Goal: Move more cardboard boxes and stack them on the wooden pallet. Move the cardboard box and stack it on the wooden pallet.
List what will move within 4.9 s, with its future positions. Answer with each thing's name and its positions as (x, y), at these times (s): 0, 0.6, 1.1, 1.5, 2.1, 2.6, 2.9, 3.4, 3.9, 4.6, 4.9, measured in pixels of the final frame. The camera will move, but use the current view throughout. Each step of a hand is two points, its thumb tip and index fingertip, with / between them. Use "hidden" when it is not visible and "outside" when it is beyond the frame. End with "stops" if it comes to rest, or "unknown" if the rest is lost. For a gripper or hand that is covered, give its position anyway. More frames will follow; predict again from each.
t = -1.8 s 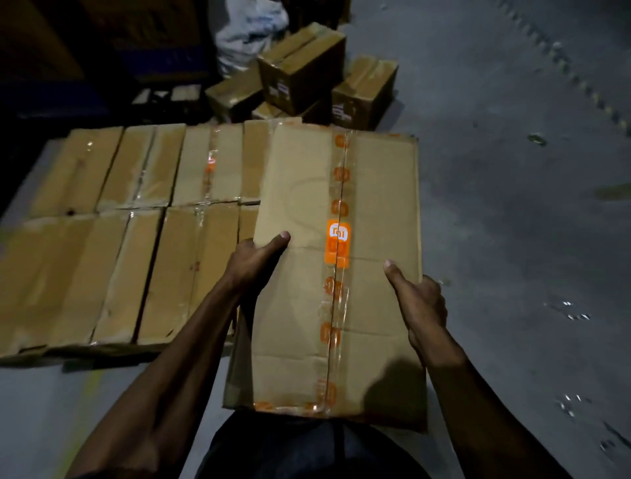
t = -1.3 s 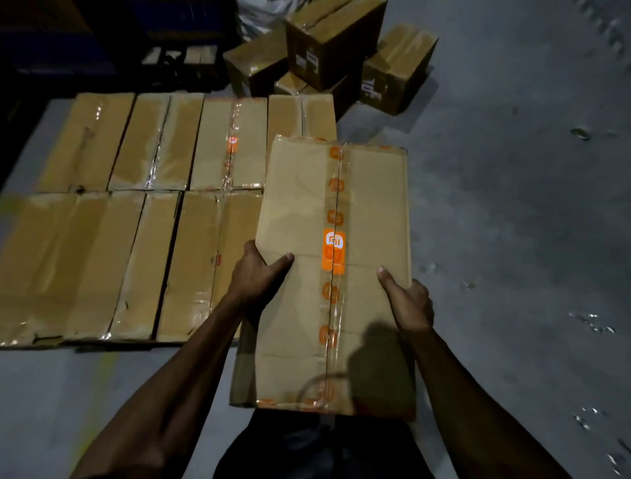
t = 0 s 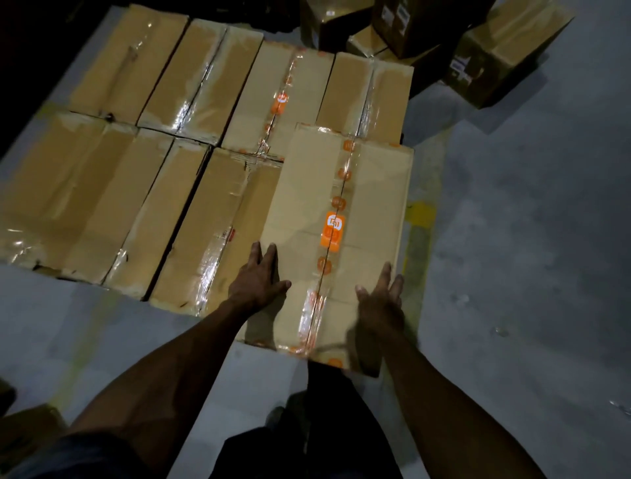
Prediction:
cardboard box with orange Mi tape: (330, 243) (307, 323) (303, 325) (307, 307) (308, 305) (310, 300) (307, 307) (249, 431) stops
left hand: (290, 281)/(269, 241) (244, 355)/(246, 327) (245, 353)/(248, 331) (252, 338)/(254, 323) (245, 338)/(247, 325) (244, 338)/(246, 334) (247, 343)/(244, 339) (149, 434)/(144, 407) outside outside outside
right hand: (357, 286)/(389, 265) (336, 374)/(372, 329) (342, 369)/(372, 332) (347, 361)/(375, 323) (344, 360)/(371, 324) (346, 361)/(372, 325) (345, 365)/(370, 328) (220, 412)/(238, 374) outside/(164, 427) outside outside

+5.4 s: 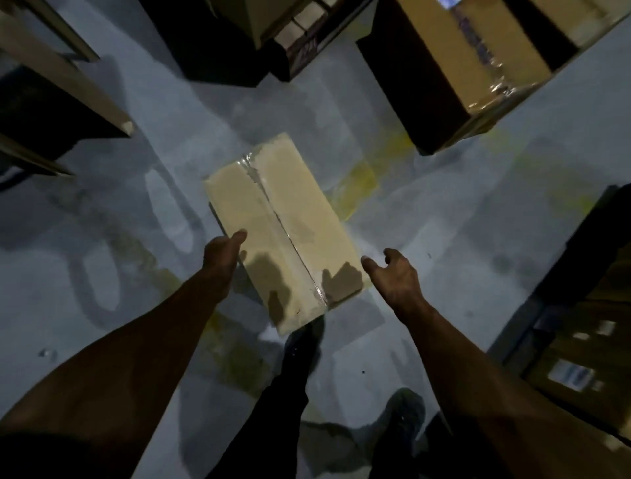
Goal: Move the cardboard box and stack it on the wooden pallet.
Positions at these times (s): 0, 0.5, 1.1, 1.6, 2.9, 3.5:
pale cardboard box with clear tape: (284, 229) (284, 229) (291, 238) (349, 248) hidden hidden
left hand: (244, 234)/(244, 244) (249, 236)/(240, 247) (260, 235)/(252, 245) (286, 212)/(272, 228) unknown
right hand: (363, 256)/(386, 251) (332, 243)/(350, 241) (331, 241)/(352, 248) (426, 266)/(441, 290) unknown

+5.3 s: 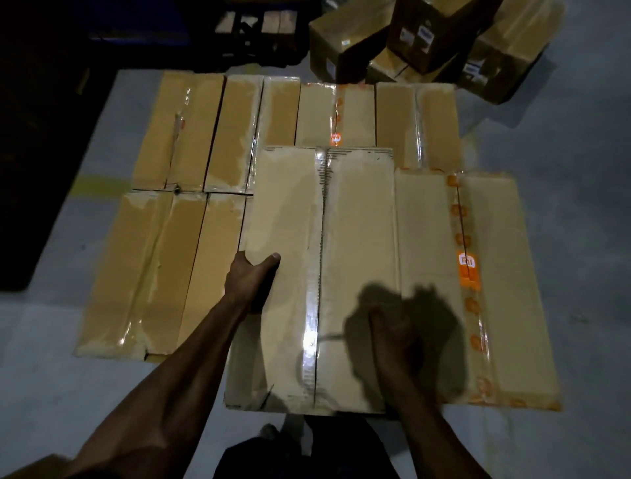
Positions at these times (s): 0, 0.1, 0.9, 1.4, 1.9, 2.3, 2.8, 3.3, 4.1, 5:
pale cardboard box with clear tape: (317, 272) (321, 267) (324, 273) (330, 277) (327, 289) (331, 290) (330, 288) (331, 286) stops
left hand: (280, 253)/(258, 258) (285, 248)/(264, 254) (290, 258)/(270, 256) (284, 332)/(267, 304) (274, 395)/(257, 350) (282, 398)/(267, 370) (277, 392)/(261, 336) (276, 387)/(264, 344) (396, 404)/(395, 351) (395, 387)/(392, 348)

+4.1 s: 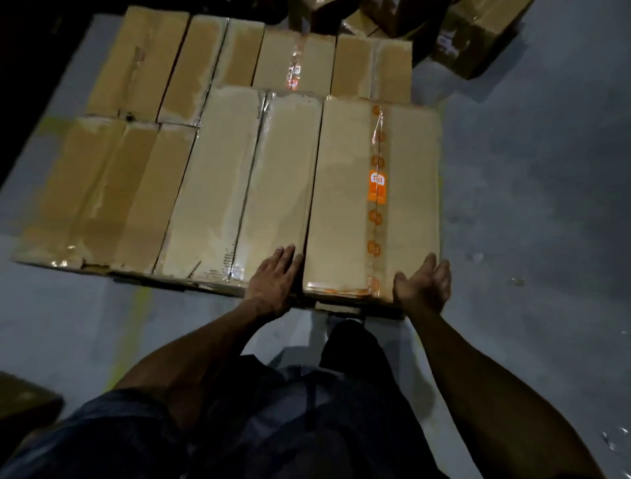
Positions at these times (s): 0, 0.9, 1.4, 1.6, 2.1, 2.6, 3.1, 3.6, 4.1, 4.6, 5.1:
left hand: (294, 297)/(297, 249) (295, 282)/(297, 248) (300, 285)/(299, 249) (299, 285)/(300, 249) (253, 235)/(246, 239) (202, 197)/(172, 206) (201, 197)/(176, 198) (204, 200)/(178, 198) (219, 216)/(179, 189) (211, 284)/(204, 224) (189, 268)/(182, 252)
right hand: (401, 272)/(436, 257) (382, 303)/(412, 257) (385, 308)/(413, 259) (370, 296)/(399, 253) (306, 249)/(323, 222) (277, 228)/(304, 205) (271, 221)/(309, 205) (281, 223)/(315, 207) (258, 274)/(292, 229) (263, 293)/(286, 238) (269, 271)/(290, 253)

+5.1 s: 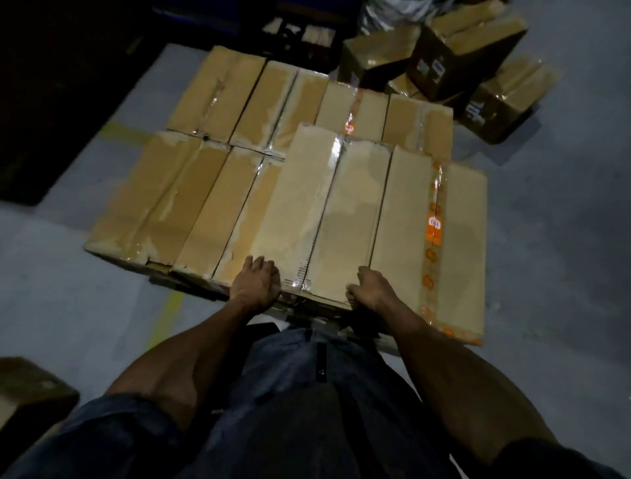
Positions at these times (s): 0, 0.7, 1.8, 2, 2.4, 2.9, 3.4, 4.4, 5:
left hand: (279, 276)/(269, 262) outside/(191, 476) outside outside outside outside outside outside outside
right hand: (345, 289)/(358, 276) (285, 421)/(280, 384) outside outside outside outside outside outside outside

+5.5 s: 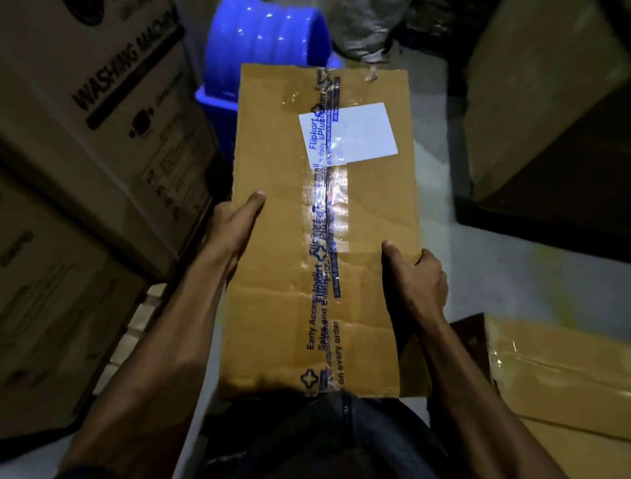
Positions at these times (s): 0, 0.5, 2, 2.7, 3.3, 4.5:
brown Flipkart box with white label: (323, 229) (433, 275) outside outside outside outside
left hand: (262, 189)/(258, 200) (398, 206)/(379, 226) outside outside outside outside
right hand: (390, 238)/(401, 253) (513, 312)/(520, 332) outside outside outside outside

